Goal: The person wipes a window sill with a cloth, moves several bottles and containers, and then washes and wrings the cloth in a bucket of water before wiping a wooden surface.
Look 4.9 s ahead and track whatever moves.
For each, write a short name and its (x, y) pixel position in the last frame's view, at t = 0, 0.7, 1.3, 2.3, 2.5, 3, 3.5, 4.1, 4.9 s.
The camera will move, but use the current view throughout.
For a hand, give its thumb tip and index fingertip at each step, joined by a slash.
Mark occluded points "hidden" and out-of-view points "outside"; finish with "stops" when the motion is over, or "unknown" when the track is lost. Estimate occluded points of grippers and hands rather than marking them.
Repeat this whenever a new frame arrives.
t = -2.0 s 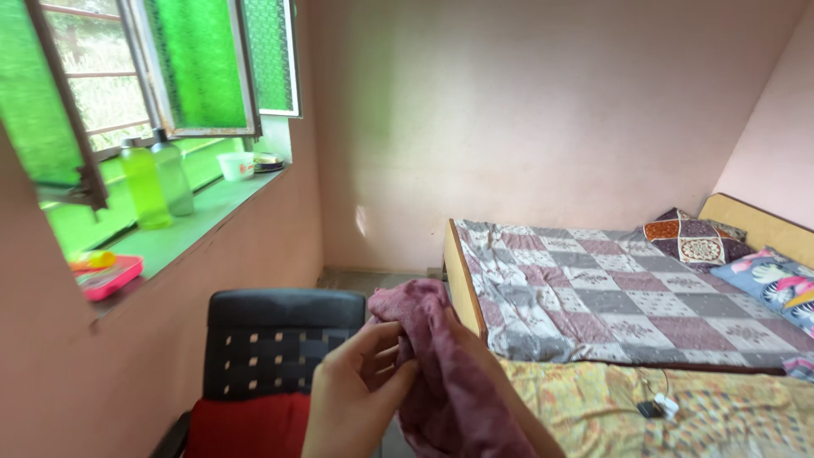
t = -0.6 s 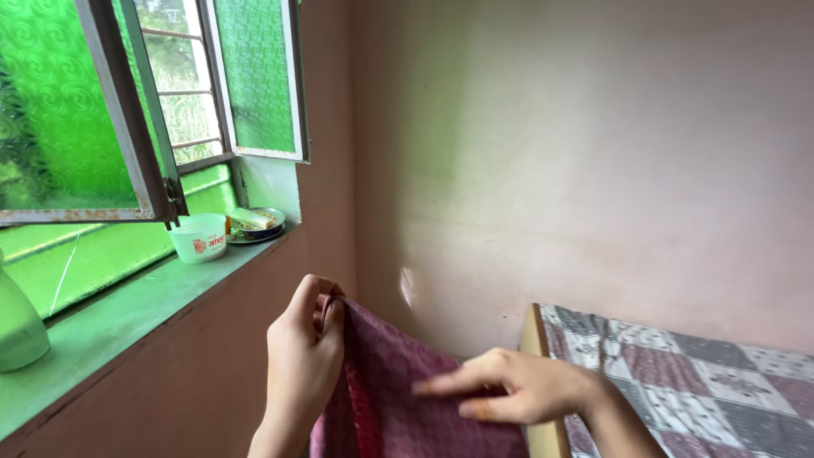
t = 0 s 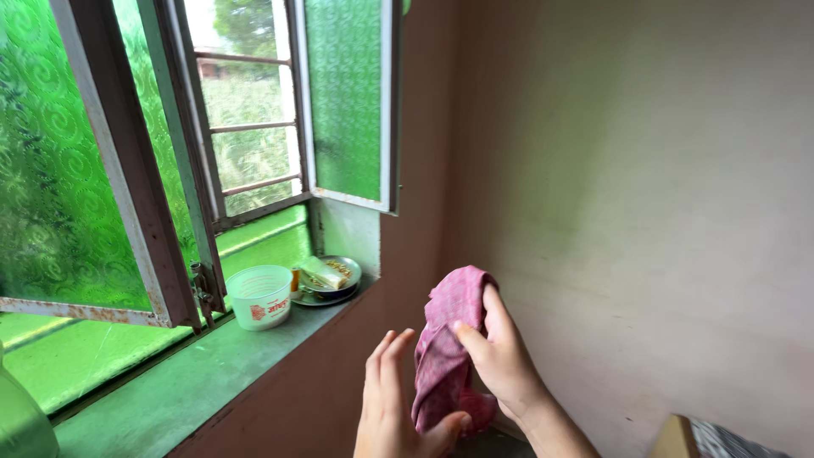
pink patterned cloth: (449, 346) (390, 257) (338, 282) (331, 272) (328, 274) (351, 264) (378, 265) (375, 253) (335, 284)
translucent plastic tub of beads: (259, 298) (259, 298) (259, 298) (209, 331) (161, 365) (136, 380) stops
stacked steel plates with gold beads and thread spool: (324, 279) (324, 279) (324, 279) (324, 279) (324, 279) (324, 279) (327, 279) (317, 298) (262, 354)
left hand: (462, 419)/(411, 333) (384, 270)/(369, 246) (295, 256)/(280, 245) (249, 319)/(232, 324) (213, 343)/(195, 349) (240, 293)/(211, 282) (300, 298)/(290, 303) (287, 323)/(276, 331) (226, 398)/(205, 414)
right hand: (455, 320)/(452, 280) (391, 294)/(408, 242) (340, 263)/(351, 246) (337, 245)/(333, 241) (339, 242)/(332, 241) (367, 231)/(355, 233) (396, 233)/(380, 238) (387, 227)/(375, 228) (297, 284)/(300, 264)

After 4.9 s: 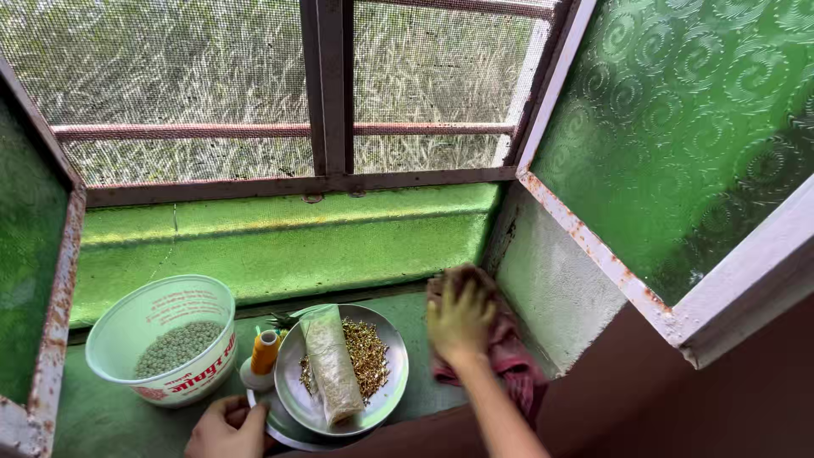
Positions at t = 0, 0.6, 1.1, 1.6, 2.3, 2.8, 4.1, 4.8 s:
pink patterned cloth: (486, 337) (511, 346) (477, 339) (501, 342) (517, 348) (484, 382) (484, 344) (494, 379)
stacked steel plates with gold beads and thread spool: (333, 375) (316, 370) (316, 370) (316, 370) (321, 370) (314, 373) stops
left hand: (263, 406)/(242, 404) (247, 404)/(229, 406) unknown
right hand: (432, 302)/(455, 273) (474, 343)/(476, 307) (417, 325)/(424, 291) (441, 315)/(455, 280) (478, 332)/(484, 300) (458, 409)/(448, 376) (432, 309)/(443, 276) (463, 406)/(457, 370)

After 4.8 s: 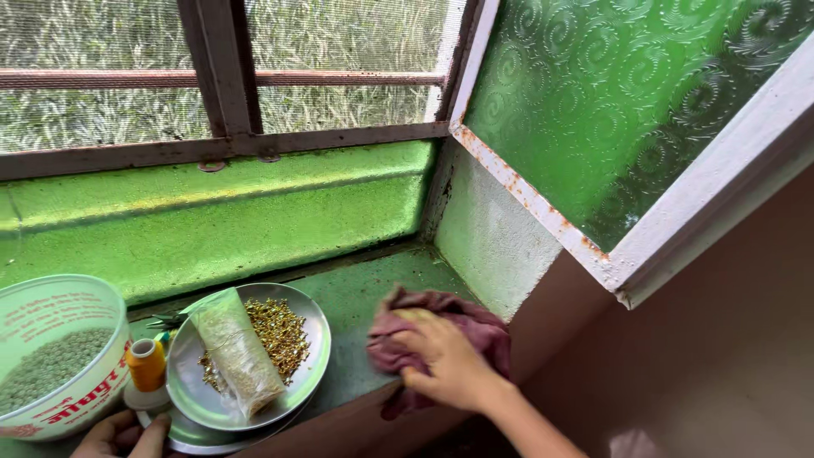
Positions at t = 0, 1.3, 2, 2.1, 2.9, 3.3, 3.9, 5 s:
pink patterned cloth: (436, 341) (436, 333) (361, 342) (365, 347) (391, 335) (394, 364) (350, 357) (426, 330)
stacked steel plates with gold beads and thread spool: (242, 363) (239, 374) (165, 387) (166, 383) (160, 394) (161, 388) (160, 393) (155, 393)
left hand: (162, 417)/(142, 415) (149, 434)/(126, 432) (55, 456)/outside (56, 452)/(32, 455) outside outside outside outside
right hand: (408, 372)/(399, 337) (394, 340)/(392, 302) (264, 334)/(263, 304) (277, 364)/(265, 334) (305, 320)/(313, 280) (348, 361)/(331, 357) (402, 273)/(406, 252) (433, 309)/(427, 270)

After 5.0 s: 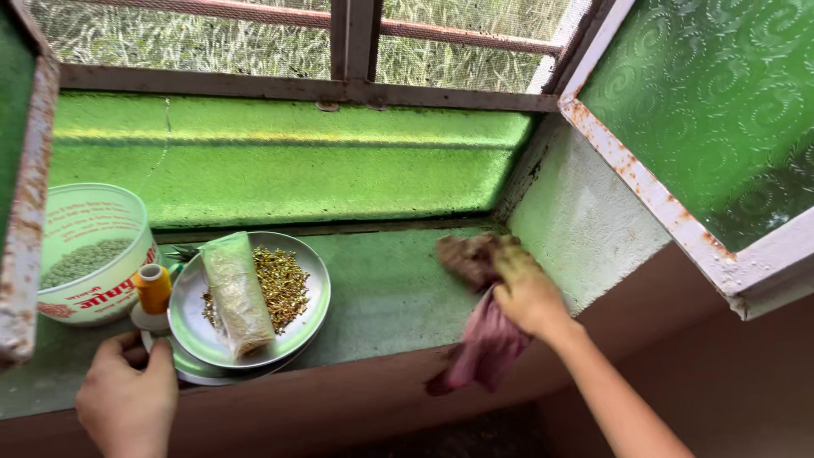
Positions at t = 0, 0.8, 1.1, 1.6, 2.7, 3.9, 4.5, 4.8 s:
pink patterned cloth: (486, 305) (417, 325) (451, 303) (394, 332) (397, 335) (483, 321) (484, 294) (398, 290)
stacked steel plates with gold beads and thread spool: (242, 305) (245, 303) (247, 302) (244, 301) (243, 299) (444, 270) (519, 259) (491, 271)
left hand: (160, 341)/(138, 343) (155, 341)/(134, 340) (157, 340)/(137, 338) (156, 340)/(138, 338) (156, 334)/(129, 332) (398, 280)/(386, 275) (432, 272)/(422, 274) (345, 267)/(348, 267)
right hand: (497, 286)/(497, 247) (393, 313)/(373, 274) (432, 268)/(433, 226) (366, 322)/(350, 281) (385, 313)/(352, 292) (507, 272)/(479, 263) (508, 252)/(485, 244) (414, 253)/(402, 222)

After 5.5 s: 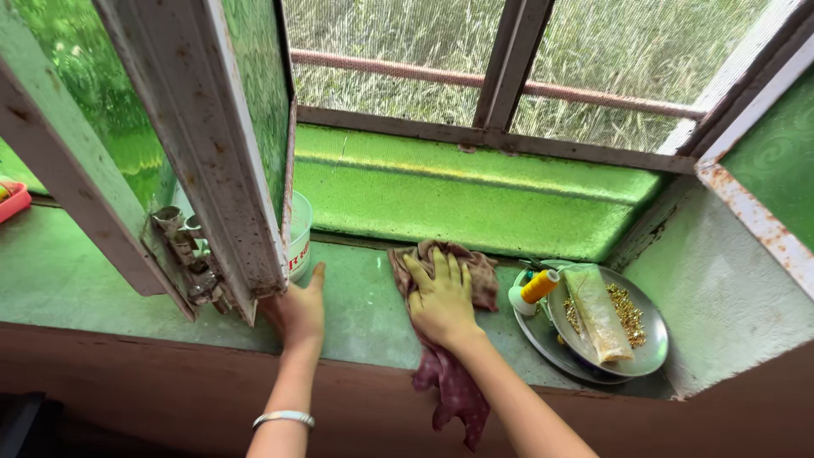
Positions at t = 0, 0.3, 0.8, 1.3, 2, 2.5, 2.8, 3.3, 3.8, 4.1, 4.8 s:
pink patterned cloth: (444, 318) (439, 318) (422, 319) (470, 330) (436, 318) (432, 327) (426, 325) (424, 340) (417, 330) (415, 328) (425, 338)
translucent plastic tub of beads: (296, 239) (301, 232) (311, 245) (316, 239) (312, 232) stops
left hand: (324, 263)/(265, 250) (308, 248)/(269, 244) (335, 277)/(306, 262) (328, 270)/(296, 261) (406, 289)/(400, 265) (383, 299)/(385, 268) (389, 272)/(390, 255) (392, 274)/(391, 267) (387, 286)/(390, 257) (387, 277)/(388, 248) (402, 279)/(397, 251)
right hand: (414, 291)/(409, 255) (408, 289)/(402, 252) (384, 283)/(376, 251) (441, 321)/(427, 289) (396, 301)/(383, 268) (392, 301)/(388, 263) (399, 285)/(396, 256) (401, 298)/(403, 272) (401, 292)/(400, 269) (406, 285)/(397, 261) (420, 286)/(416, 275)

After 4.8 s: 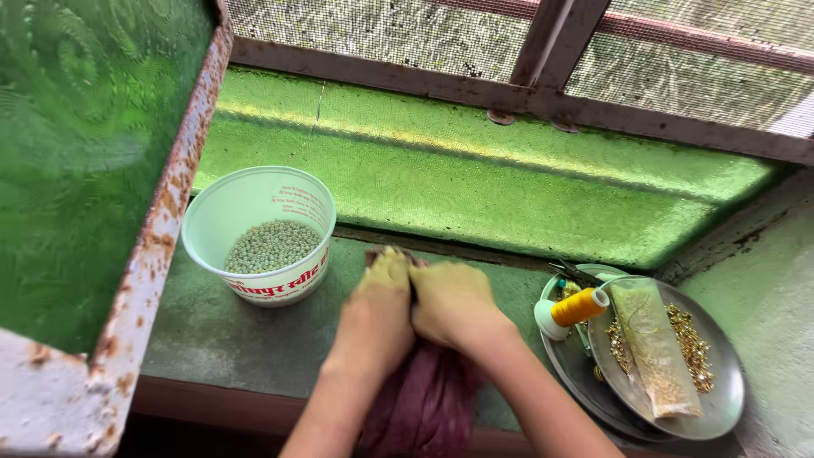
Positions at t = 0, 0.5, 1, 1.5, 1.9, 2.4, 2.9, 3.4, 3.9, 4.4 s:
pink patterned cloth: (422, 369) (414, 376) (441, 390) (424, 361) (436, 364) (441, 348) (477, 345) (451, 344) (430, 359) (408, 361)
left hand: (397, 291)/(392, 252) (369, 301)/(362, 256) (413, 376)/(390, 333) (387, 279)/(384, 259) (396, 337)/(376, 315) (399, 268)/(381, 241) (443, 332)/(436, 292) (412, 281)/(414, 249) (460, 340)/(407, 293) (472, 315)/(407, 274)
right hand: (420, 301)/(416, 283) (395, 308)/(392, 291) (435, 363)/(394, 340) (392, 280)/(389, 266) (398, 357)/(394, 334) (404, 271)/(397, 253) (450, 343)/(456, 305) (420, 292)/(430, 248) (410, 353)/(396, 303) (468, 306)/(461, 279)

